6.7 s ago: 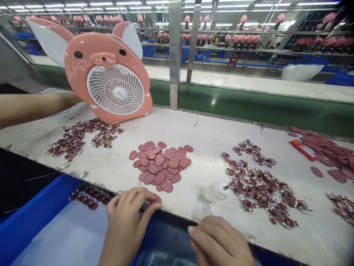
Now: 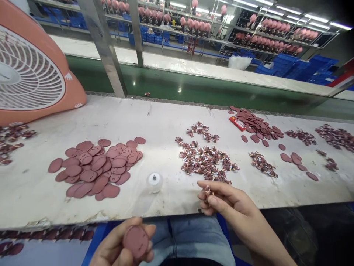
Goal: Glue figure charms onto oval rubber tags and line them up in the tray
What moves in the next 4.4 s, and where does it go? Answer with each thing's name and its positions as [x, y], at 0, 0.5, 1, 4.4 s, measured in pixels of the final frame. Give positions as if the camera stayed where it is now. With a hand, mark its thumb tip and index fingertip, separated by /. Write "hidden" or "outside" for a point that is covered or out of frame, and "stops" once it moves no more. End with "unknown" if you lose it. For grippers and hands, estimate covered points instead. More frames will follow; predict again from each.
maroon oval rubber tag: hidden hidden [159, 264] [153, 256]
small maroon figure charm: [207, 194] [175, 256] [167, 260] outside
right hand: [207, 196]/[198, 186] [182, 261]/[167, 249] outside unknown

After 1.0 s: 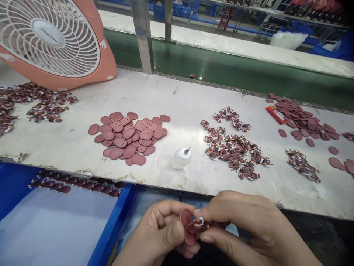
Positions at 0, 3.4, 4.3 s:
maroon oval rubber tag: [188, 226] [181, 219] [175, 214]
small maroon figure charm: [197, 225] [187, 233] [180, 216]
left hand: [188, 220]/[195, 217] [181, 219]/[189, 212] [173, 204]/[188, 204]

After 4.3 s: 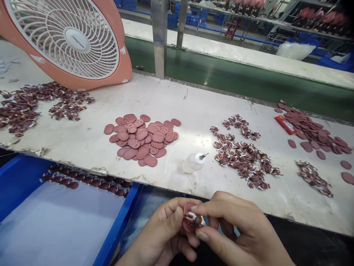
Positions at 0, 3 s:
left hand: [187, 207]/[201, 209] [127, 171]/[127, 160]
right hand: [204, 227]/[194, 216] [196, 83]/[199, 78]

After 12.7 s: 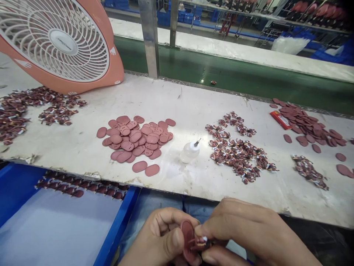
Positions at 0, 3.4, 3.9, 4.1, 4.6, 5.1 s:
maroon oval rubber tag: [189, 241] hidden hidden hidden [174, 218] [173, 218]
small maroon figure charm: [201, 243] hidden hidden hidden [180, 220] [178, 221]

